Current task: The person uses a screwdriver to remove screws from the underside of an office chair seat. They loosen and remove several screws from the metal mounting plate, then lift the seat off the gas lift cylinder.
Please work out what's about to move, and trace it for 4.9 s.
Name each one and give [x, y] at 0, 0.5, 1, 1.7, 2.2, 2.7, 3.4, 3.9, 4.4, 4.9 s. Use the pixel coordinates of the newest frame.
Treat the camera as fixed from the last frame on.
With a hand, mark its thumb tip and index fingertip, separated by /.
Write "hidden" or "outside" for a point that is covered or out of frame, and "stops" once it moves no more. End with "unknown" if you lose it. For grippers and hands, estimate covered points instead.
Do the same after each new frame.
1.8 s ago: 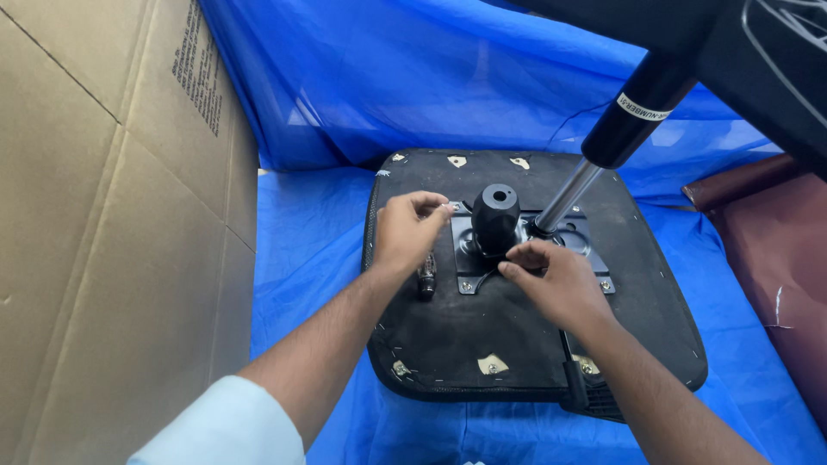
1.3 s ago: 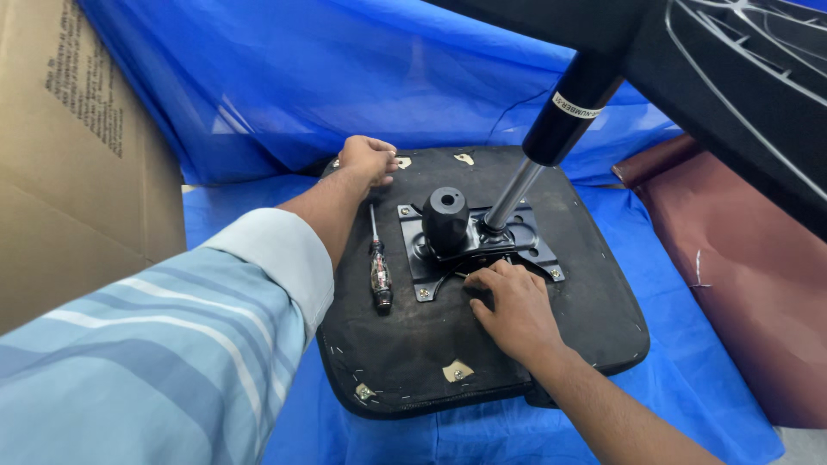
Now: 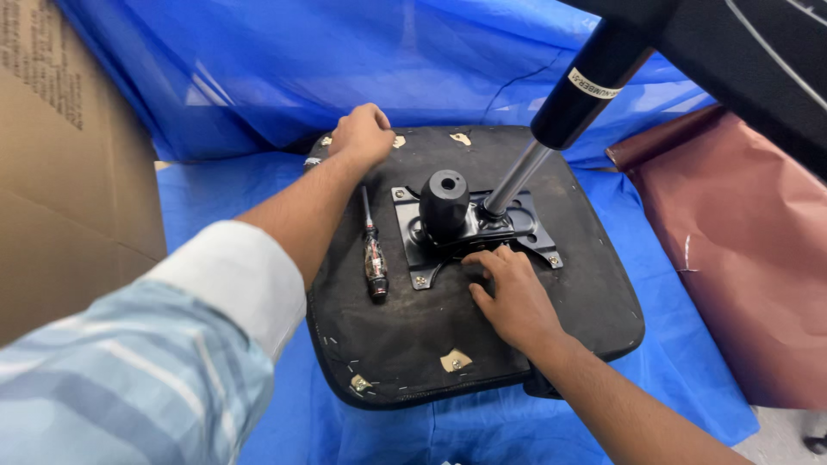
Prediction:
screwdriver with patterned handle: [373, 253] [367, 246] [365, 247] [393, 108] [391, 106] [394, 109] [395, 135] stops
left hand: [385, 134]/[384, 128] [404, 320]/[382, 273] [385, 287]/[385, 265] [403, 76]/[383, 79] [402, 71]/[381, 75] [408, 71]/[386, 80] [399, 91]/[387, 82] [409, 99]/[397, 77] [419, 94]/[400, 78] [421, 85]/[404, 74]
right hand: [471, 290]/[465, 263] [466, 291]/[465, 268] [445, 229]/[470, 210] [429, 245]/[469, 190] stops

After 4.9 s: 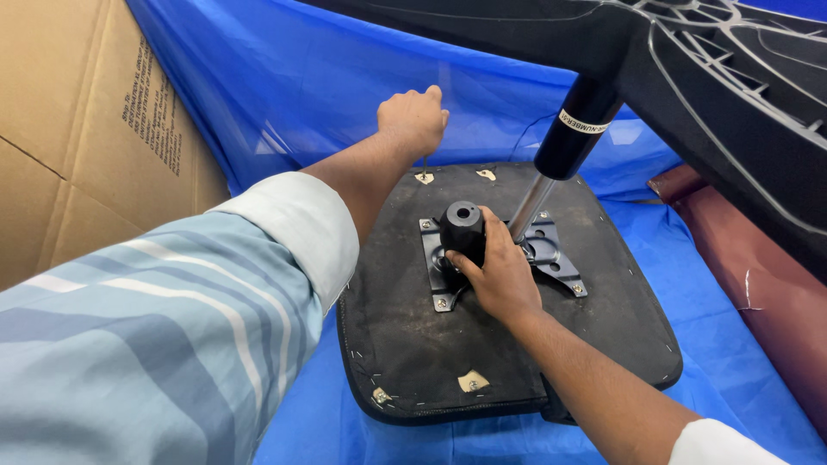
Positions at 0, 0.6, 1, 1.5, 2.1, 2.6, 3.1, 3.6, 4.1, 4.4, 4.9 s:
screwdriver with patterned handle: [424, 163] [426, 157] [426, 156] [423, 154] [426, 158] [425, 153] [424, 155] [426, 152] [424, 148] stops
left hand: [443, 118]/[429, 110] [434, 126]/[424, 111] [437, 127]/[422, 114] [427, 122]/[417, 113] [434, 128]/[424, 112] [435, 124]/[427, 114] [435, 124]/[430, 113] [441, 125]/[438, 114] [436, 122]/[429, 111] stops

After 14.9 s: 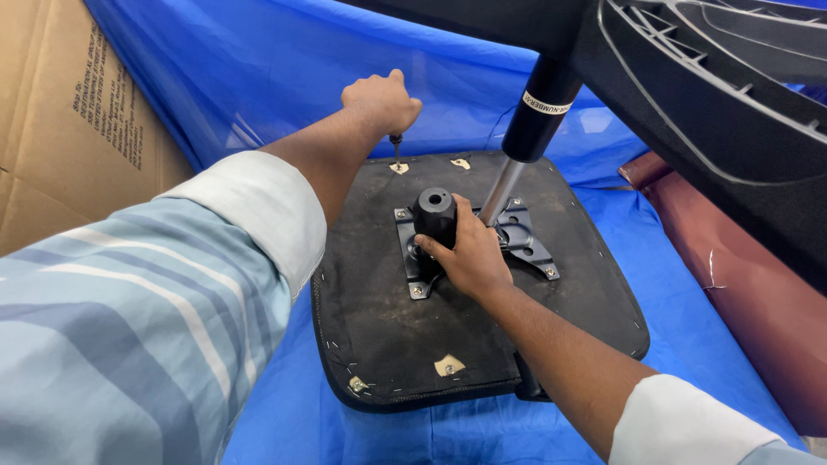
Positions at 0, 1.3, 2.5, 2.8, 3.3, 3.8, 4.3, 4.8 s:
left hand: [409, 104]/[393, 90] [410, 107]/[396, 95] [406, 118]/[398, 110] [403, 113]/[394, 109] [407, 116]/[395, 113] [401, 112]/[396, 106] [402, 110]/[392, 105] [404, 111]/[390, 99]

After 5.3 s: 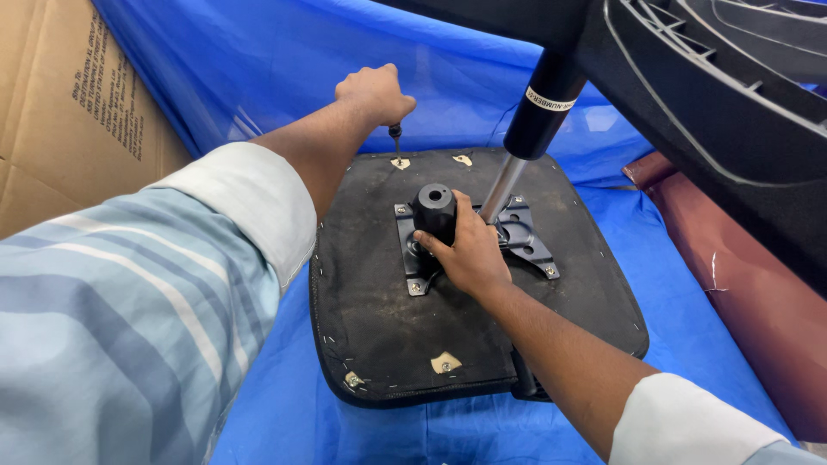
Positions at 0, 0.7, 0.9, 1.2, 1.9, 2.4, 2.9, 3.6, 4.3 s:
left hand: [407, 102]/[387, 87] [402, 110]/[392, 95] [405, 120]/[392, 87] [405, 109]/[394, 93] [409, 96]/[395, 87] [407, 108]/[391, 88] [404, 97]/[387, 96] [398, 98]/[386, 98] [401, 111]/[390, 94]

